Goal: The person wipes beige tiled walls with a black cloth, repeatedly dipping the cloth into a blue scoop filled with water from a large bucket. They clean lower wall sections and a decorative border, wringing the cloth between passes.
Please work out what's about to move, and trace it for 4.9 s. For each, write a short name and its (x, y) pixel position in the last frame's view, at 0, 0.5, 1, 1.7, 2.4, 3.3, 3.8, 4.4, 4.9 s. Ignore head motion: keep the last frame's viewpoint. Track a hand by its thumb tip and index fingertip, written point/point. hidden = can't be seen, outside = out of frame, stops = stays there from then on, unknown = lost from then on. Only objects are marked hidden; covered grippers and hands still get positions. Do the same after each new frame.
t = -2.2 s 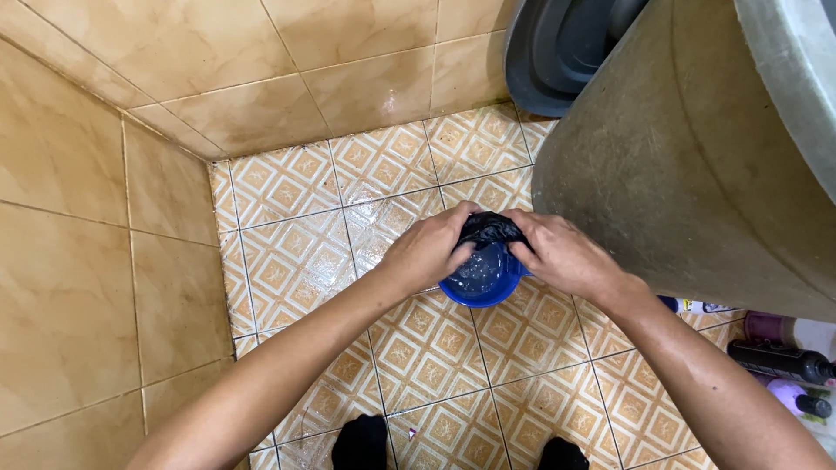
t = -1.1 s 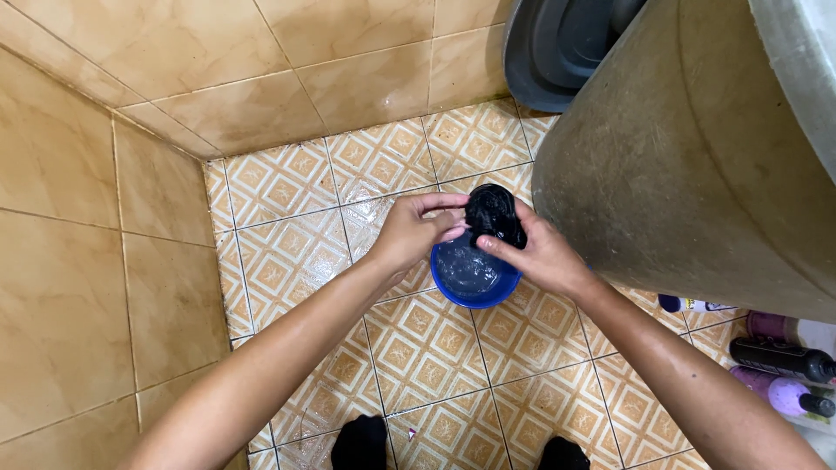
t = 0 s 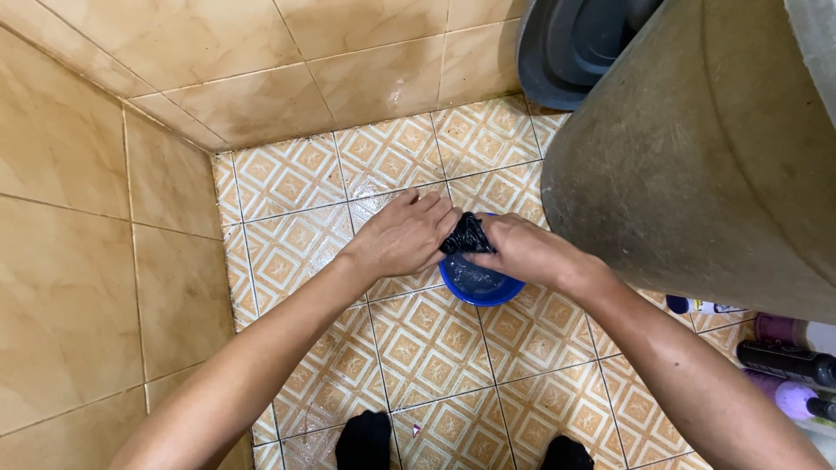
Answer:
black cloth: (466, 236) (423, 212) (433, 205) (412, 227) outside hidden hidden hidden hidden
left hand: (449, 255)/(452, 217) (417, 216)/(410, 243) (404, 204)/(428, 176) (413, 262)/(399, 259) (747, 177)/(630, 162) unknown
right hand: (467, 260)/(476, 233) (450, 223)/(446, 194) (421, 228)/(430, 218) (438, 211)/(424, 200) unknown

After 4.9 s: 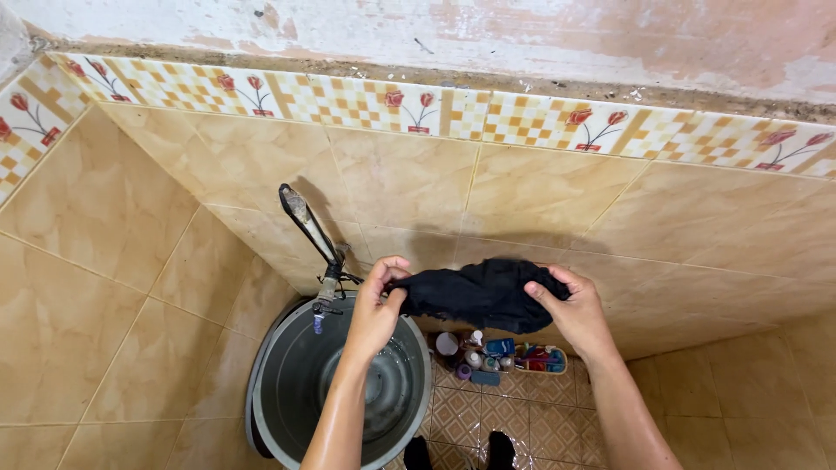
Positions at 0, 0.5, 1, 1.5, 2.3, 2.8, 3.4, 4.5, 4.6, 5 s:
black cloth: (475, 295) (507, 278) (527, 276) (530, 289) (511, 289) (490, 297) (476, 285) (517, 295) (518, 295) (490, 265)
left hand: (402, 291)/(407, 267) (447, 277)/(446, 283) (466, 278)/(457, 268) (448, 288)/(459, 284) (457, 272)/(445, 264) (464, 264)/(480, 265) (474, 286)/(466, 257) (456, 288)/(469, 275) (464, 289)/(464, 274) (416, 231)/(415, 223)
right hand: (526, 282)/(528, 269) (561, 273)/(556, 271) (600, 264)/(594, 268) (599, 266)/(597, 267) (566, 287)/(570, 282) (519, 339)/(512, 319) (506, 295)/(503, 287) (562, 289)/(565, 280) (566, 284)/(568, 278) (556, 243)/(561, 236)

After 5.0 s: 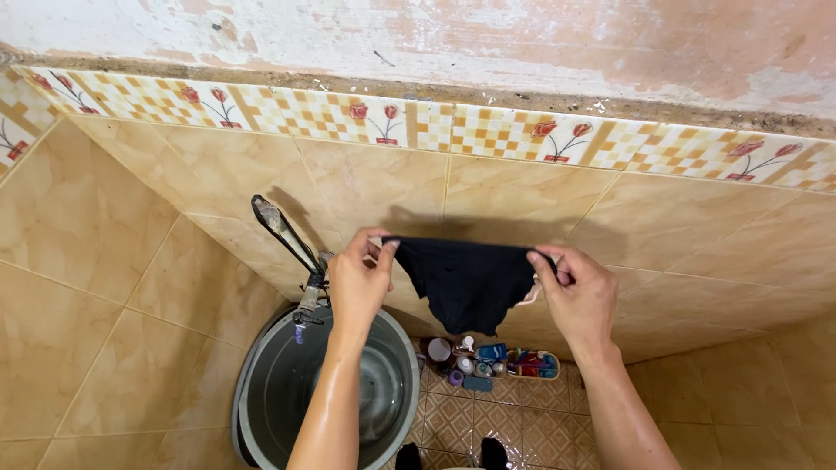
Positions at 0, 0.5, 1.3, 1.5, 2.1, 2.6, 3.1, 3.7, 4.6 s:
black cloth: (466, 279) (442, 208) (425, 145) (419, 200) (408, 220) (420, 154) (421, 178) (422, 179) (414, 234)
left hand: (391, 245)/(390, 237) (413, 201)/(418, 187) (417, 149)/(368, 105) (411, 204)/(380, 170) (400, 224)/(383, 197) (395, 160)/(378, 120) (373, 175)/(368, 165) (371, 187)/(384, 164) (377, 220)/(382, 202)
right hand: (533, 257)/(538, 249) (480, 212)/(469, 195) (444, 174)/(460, 128) (434, 219)/(444, 185) (433, 237)/(437, 212) (457, 161)/(459, 130) (454, 171)/(439, 157) (448, 164)/(458, 170) (473, 260)/(469, 217)

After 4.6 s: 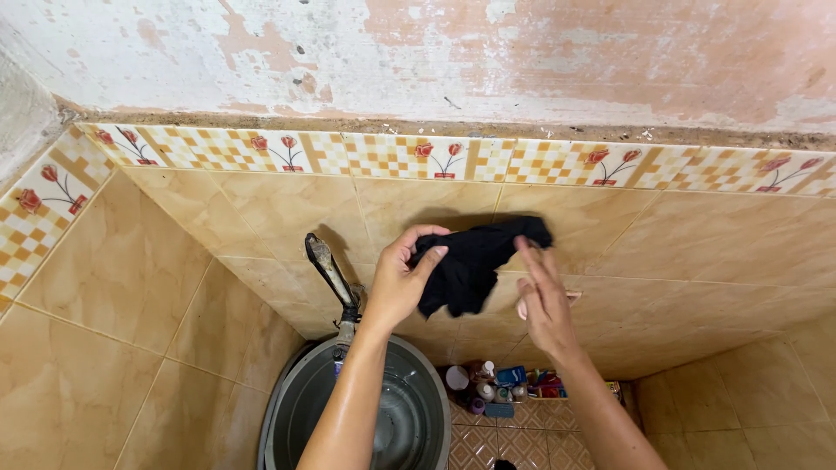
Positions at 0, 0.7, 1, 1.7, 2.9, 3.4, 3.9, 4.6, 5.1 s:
black cloth: (470, 261) (414, 257) (432, 282) (439, 193) (445, 175) (443, 238) (502, 196) (548, 259) (582, 190)
left hand: (439, 250)/(442, 232) (409, 215)/(406, 209) (416, 237)/(406, 227) (393, 189)/(377, 188) (438, 185)/(416, 152) (434, 249)/(417, 230) (489, 206)/(480, 178) (540, 266)/(525, 239) (568, 205)/(546, 172)
right hand: (526, 282)/(518, 241) (451, 284)/(459, 250) (465, 279)/(465, 269) (470, 203)/(457, 190) (461, 193)/(470, 158) (453, 258)/(459, 248) (523, 225)/(530, 191) (569, 288)/(565, 263) (601, 200)/(607, 193)

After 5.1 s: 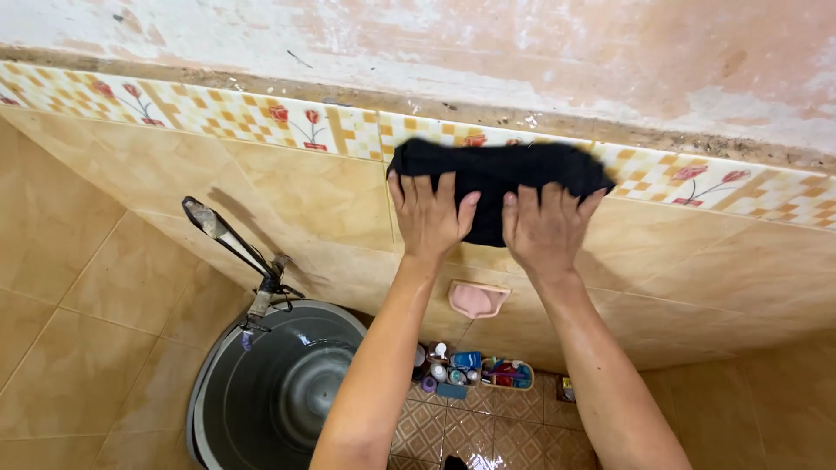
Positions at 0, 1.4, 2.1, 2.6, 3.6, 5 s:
black cloth: (494, 183) (554, 267) (504, 251) (384, 172) (312, 182) (298, 220)
left hand: (476, 197)/(454, 157) (533, 279)/(531, 254) (498, 257)/(474, 235) (379, 188)/(348, 140) (286, 185)/(253, 154) (291, 240)/(251, 201)
right hand: (512, 196)/(524, 189) (569, 287)/(580, 262) (519, 279)/(516, 261) (402, 197)/(398, 164) (350, 207)/(329, 178) (327, 251)/(301, 207)

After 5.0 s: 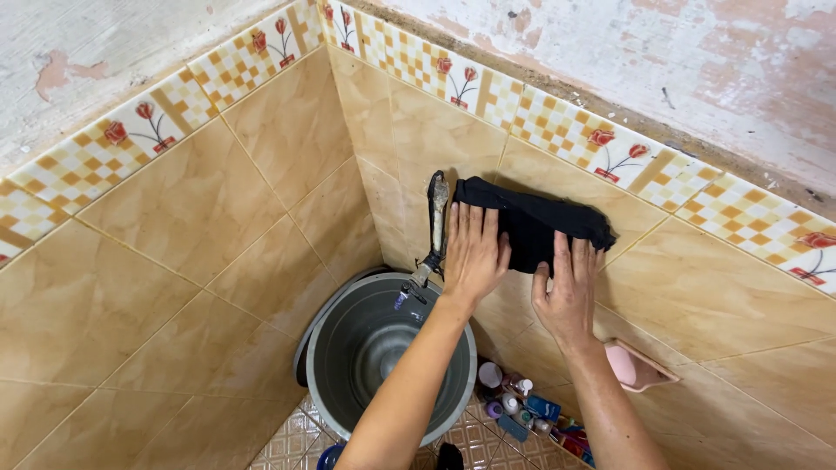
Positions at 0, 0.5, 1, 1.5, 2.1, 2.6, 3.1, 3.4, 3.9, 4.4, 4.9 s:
black cloth: (532, 225) (523, 200) (464, 117) (394, 84) (396, 109) (385, 95) (391, 155) (394, 162) (396, 126) (405, 114) (450, 150)
left hand: (504, 236)/(494, 191) (499, 209)/(489, 161) (440, 123)/(445, 81) (381, 87)/(359, 42) (391, 108)/(366, 71) (386, 101)/(363, 76) (388, 158)/(372, 137) (391, 164)/(374, 146) (391, 123)/(373, 103) (410, 126)/(380, 85) (439, 146)/(425, 107)
right hand: (548, 264)/(558, 219) (538, 247)/(548, 200) (492, 168)/(487, 119) (419, 136)/(408, 89) (402, 151)/(398, 112) (383, 127)/(387, 98) (391, 190)/(395, 165) (402, 198)/(402, 166) (403, 170)/(407, 138) (411, 158)/(415, 109) (472, 176)/(473, 162)

